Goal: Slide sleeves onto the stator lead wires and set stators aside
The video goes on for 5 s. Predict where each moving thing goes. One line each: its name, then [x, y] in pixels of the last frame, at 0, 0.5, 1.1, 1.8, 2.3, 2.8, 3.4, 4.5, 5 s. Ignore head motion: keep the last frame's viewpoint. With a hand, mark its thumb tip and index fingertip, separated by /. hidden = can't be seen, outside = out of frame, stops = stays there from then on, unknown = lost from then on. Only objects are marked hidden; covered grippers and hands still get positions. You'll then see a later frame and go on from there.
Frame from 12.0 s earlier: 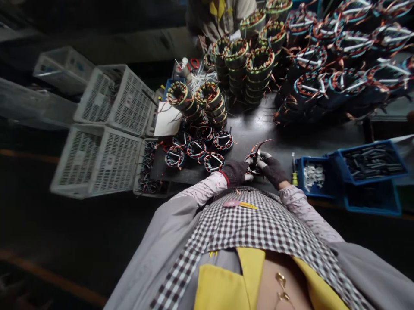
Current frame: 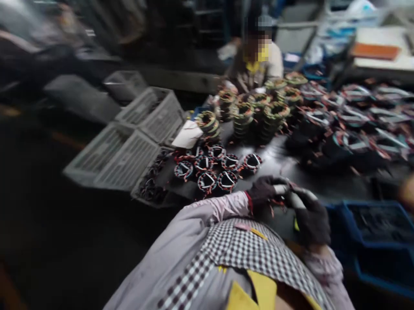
dark stator with red lead wires: [279, 195] [289, 195] [289, 196] [294, 200] [290, 198] [288, 198] [301, 200] [276, 192] [282, 203]
thin black sleeve: hidden hidden hidden [309, 206] [306, 207] [304, 207] [313, 203] [281, 200] hidden
left hand: [295, 192]/[289, 190] [305, 189]/[292, 186] [301, 192]/[290, 188] [309, 199]/[300, 192] [298, 190]/[290, 186] [297, 192]/[288, 185] [316, 201]/[303, 194] [278, 189]/[273, 180] [280, 195]/[278, 184]
right hand: [287, 195]/[285, 192] [323, 218]/[320, 214] [309, 214]/[304, 210] [311, 207]/[312, 197] [296, 221]/[292, 217] [289, 214]/[286, 214] [317, 209]/[313, 201] [282, 205]/[278, 205] unknown

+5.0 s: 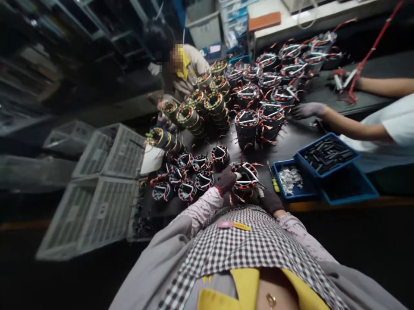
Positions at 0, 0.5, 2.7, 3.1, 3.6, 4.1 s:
left hand: [240, 171]/[237, 162] [225, 192]/[225, 176] unknown

